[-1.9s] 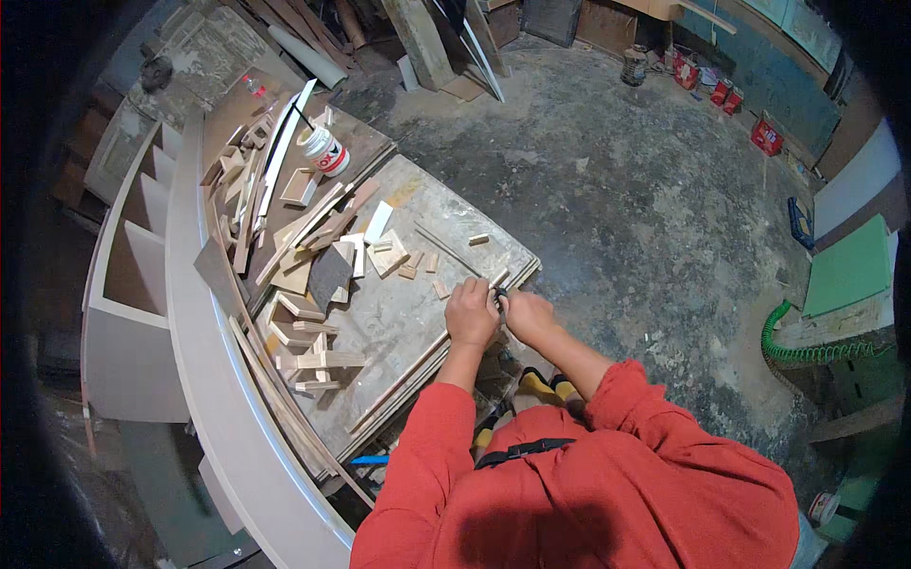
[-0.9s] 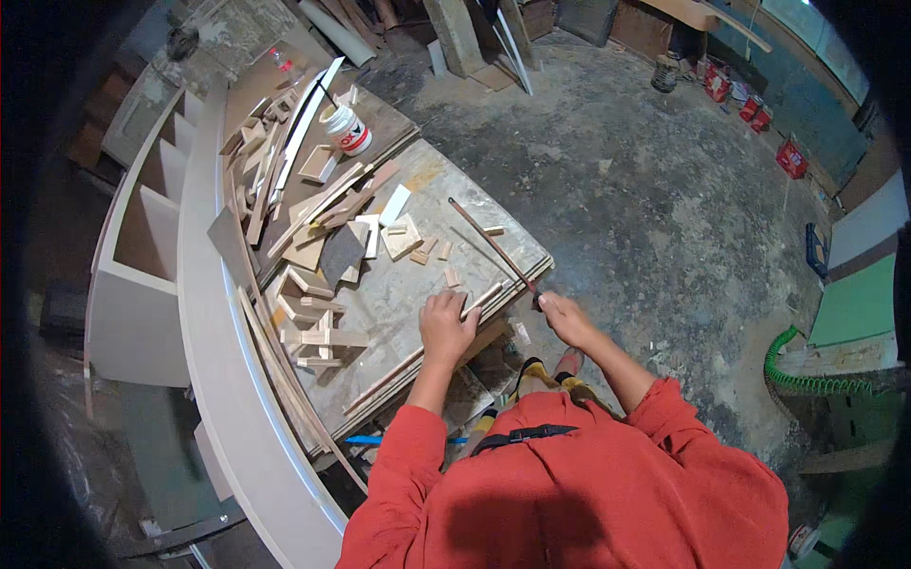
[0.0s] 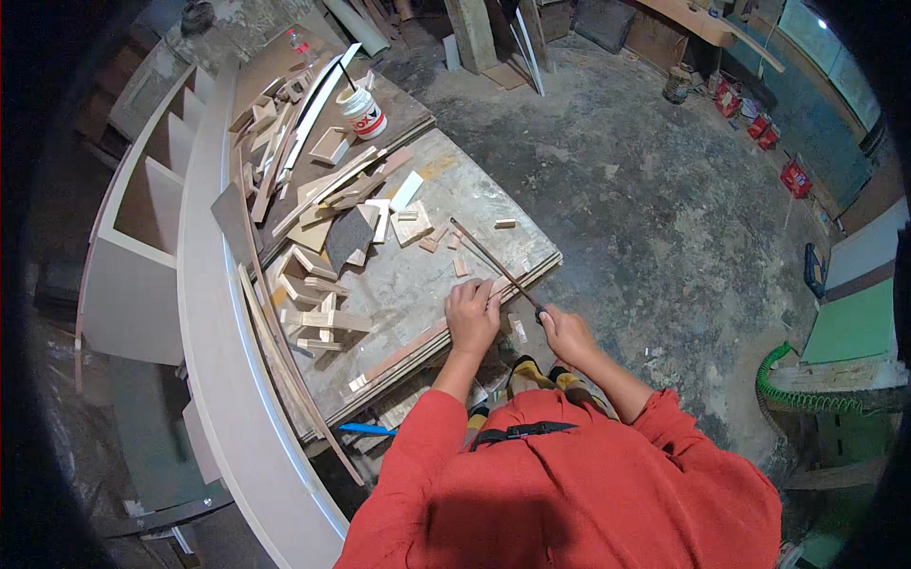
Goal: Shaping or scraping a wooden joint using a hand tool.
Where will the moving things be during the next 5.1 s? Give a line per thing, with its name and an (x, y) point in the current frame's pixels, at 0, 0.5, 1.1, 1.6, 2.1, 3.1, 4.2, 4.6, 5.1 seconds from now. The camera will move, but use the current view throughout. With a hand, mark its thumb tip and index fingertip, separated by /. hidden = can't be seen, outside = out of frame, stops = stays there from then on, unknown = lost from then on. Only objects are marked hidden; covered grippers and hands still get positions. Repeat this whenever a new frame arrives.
hand saw with black handle: (512, 280) (517, 270) (504, 261) (504, 263) (501, 260) (500, 265) (496, 259) (501, 258) (494, 248)
left hand: (495, 297)/(491, 284) (509, 278)/(504, 269) (510, 277)/(505, 273) (510, 280)/(505, 275) (506, 277)/(502, 273) (503, 274)/(499, 272) (514, 284)/(510, 279) stops
right hand: (541, 315)/(547, 318) (543, 310)/(551, 310) (530, 297)/(539, 297) (529, 301)/(537, 301) (532, 295)/(541, 298) (530, 298)/(540, 304) (531, 297)/(541, 297) (533, 295)/(539, 294) (524, 284)/(530, 283)

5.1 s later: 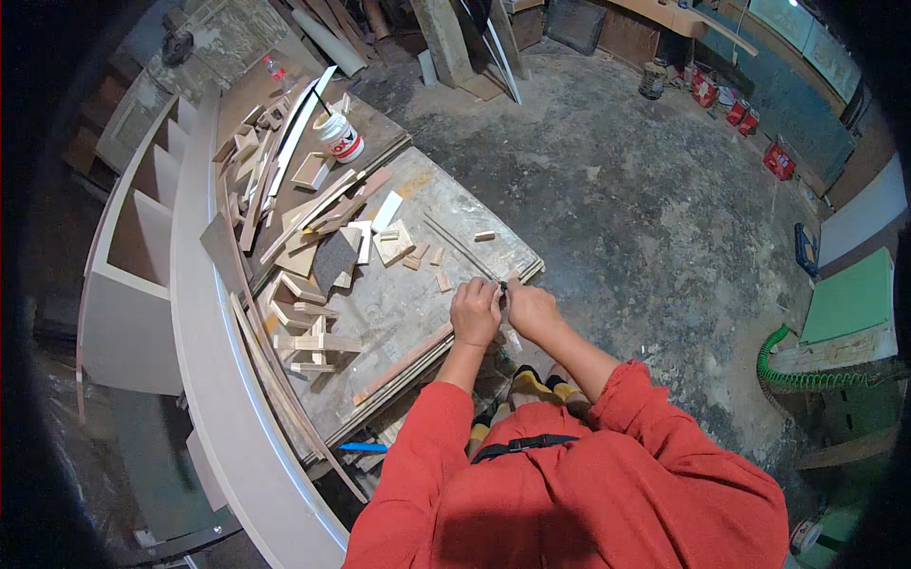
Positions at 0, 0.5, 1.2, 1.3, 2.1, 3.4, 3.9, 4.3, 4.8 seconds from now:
hand saw with black handle: (478, 262) (487, 266) (492, 279) (492, 280) (486, 278) (475, 260) (488, 277) (483, 270) (477, 260)
right hand: (510, 295)/(516, 294) (519, 300)/(526, 298) (524, 311)/(533, 310) (524, 311)/(532, 310) (520, 312)/(526, 312) (507, 296)/(516, 294) (515, 309)/(523, 309) (513, 304)/(522, 305) (503, 297)/(514, 301)

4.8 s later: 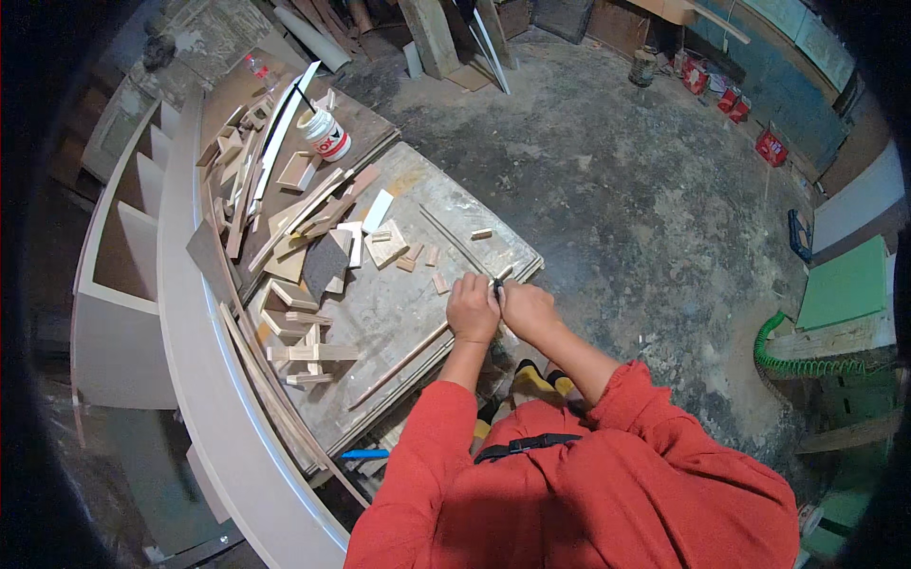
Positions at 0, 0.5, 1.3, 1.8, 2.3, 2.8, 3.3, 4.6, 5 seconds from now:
hand saw with black handle: (473, 257) (481, 273) (474, 260) (481, 271) (485, 285) (467, 257) (483, 273) stops
right hand: (501, 295)/(513, 298) (509, 307)/(519, 309) (500, 294)/(511, 297) (506, 301)/(517, 306) (514, 312)/(525, 315) (501, 289)/(508, 297) (517, 307)/(525, 315) stops

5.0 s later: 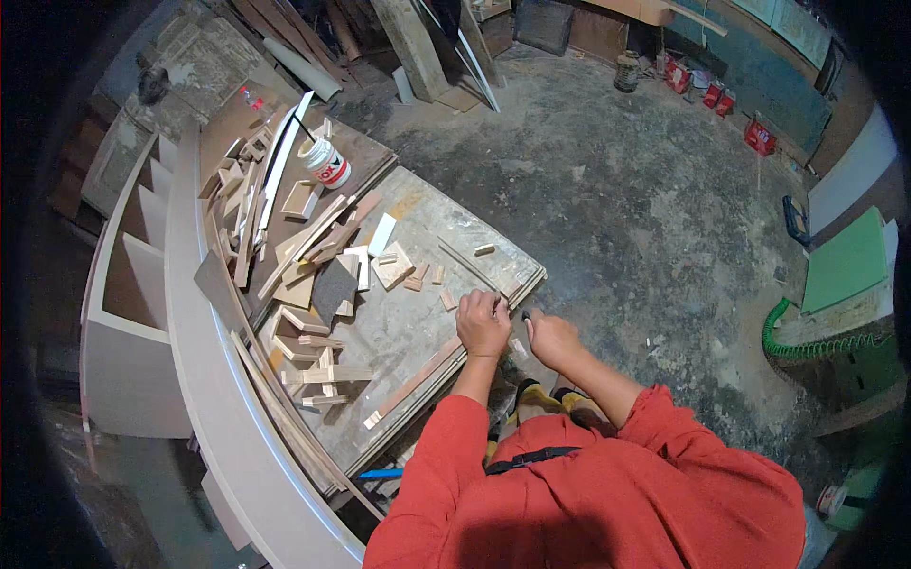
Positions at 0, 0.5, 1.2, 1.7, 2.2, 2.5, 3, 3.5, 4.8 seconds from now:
hand saw with black handle: (497, 289) (494, 284) (485, 277) (495, 286) (488, 277) (479, 267) (498, 282) (498, 284) (483, 270)
right hand: (524, 318)/(532, 319) (528, 317)/(536, 317) (529, 318)/(507, 290) (537, 324)/(510, 294) (525, 317)/(504, 287) (514, 297)/(501, 271) (537, 313)/(545, 312) (538, 318)/(546, 315) (523, 304)/(528, 303)

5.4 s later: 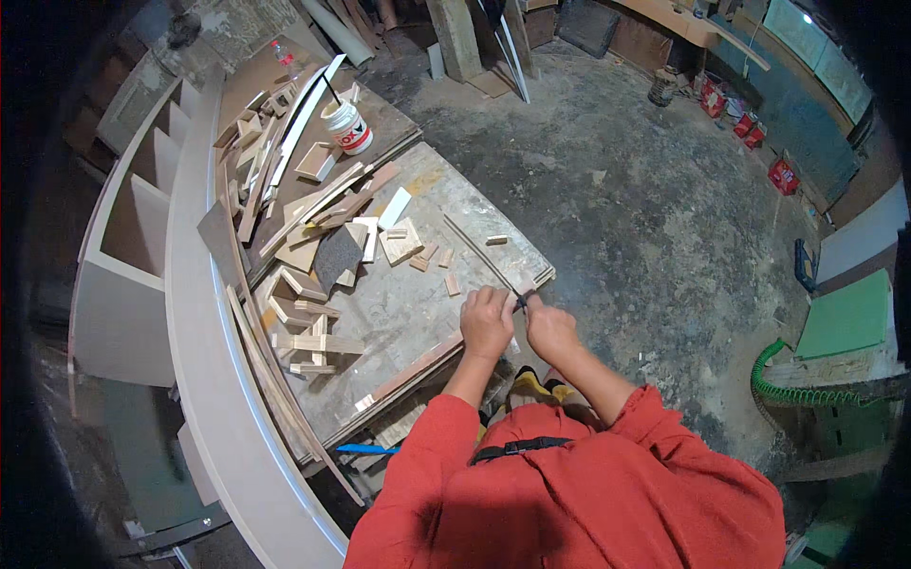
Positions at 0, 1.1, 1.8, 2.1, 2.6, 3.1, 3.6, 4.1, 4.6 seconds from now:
hand saw with black handle: (497, 272) (520, 279) (510, 272) (503, 262) (497, 255) stops
long thin wooden strip: (443, 347) (447, 335) stops
right hand: (532, 313)/(537, 312) (547, 320)/(557, 323) (541, 316)/(549, 316) (531, 303)/(541, 302) (527, 299)/(536, 296) (526, 296)/(534, 295) (527, 298)/(536, 296) (522, 293)/(530, 295) (529, 293)/(538, 299)

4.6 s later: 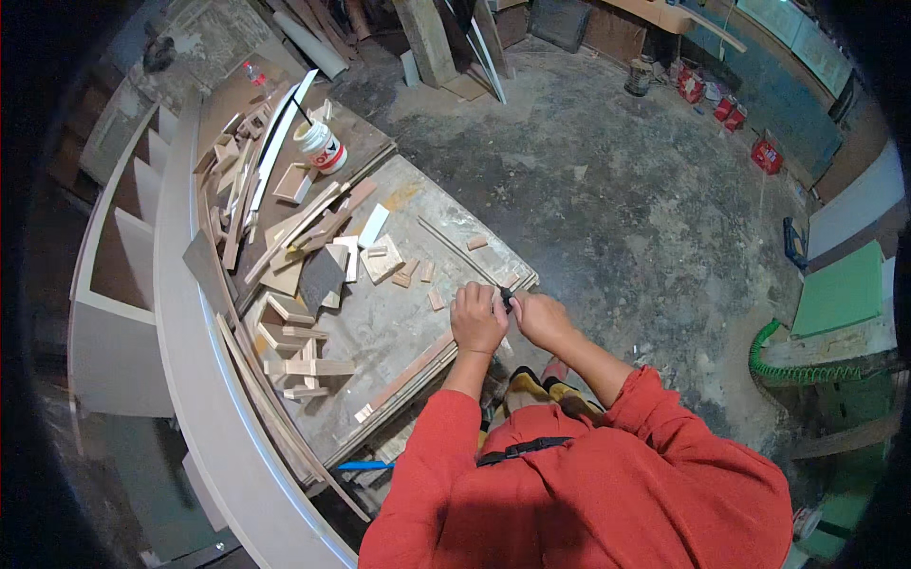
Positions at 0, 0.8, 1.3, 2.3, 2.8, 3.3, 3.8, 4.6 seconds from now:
hand saw with black handle: (477, 269) (533, 318) (528, 314) (521, 304) (480, 271) (482, 271) (485, 273) (502, 282)
right hand: (514, 301)/(523, 305) (572, 356)/(582, 355) (565, 349)/(574, 349) (550, 337)/(560, 338) (518, 308)/(526, 299) (533, 307)/(536, 286) (593, 267)/(559, 265) (543, 318)/(552, 319)

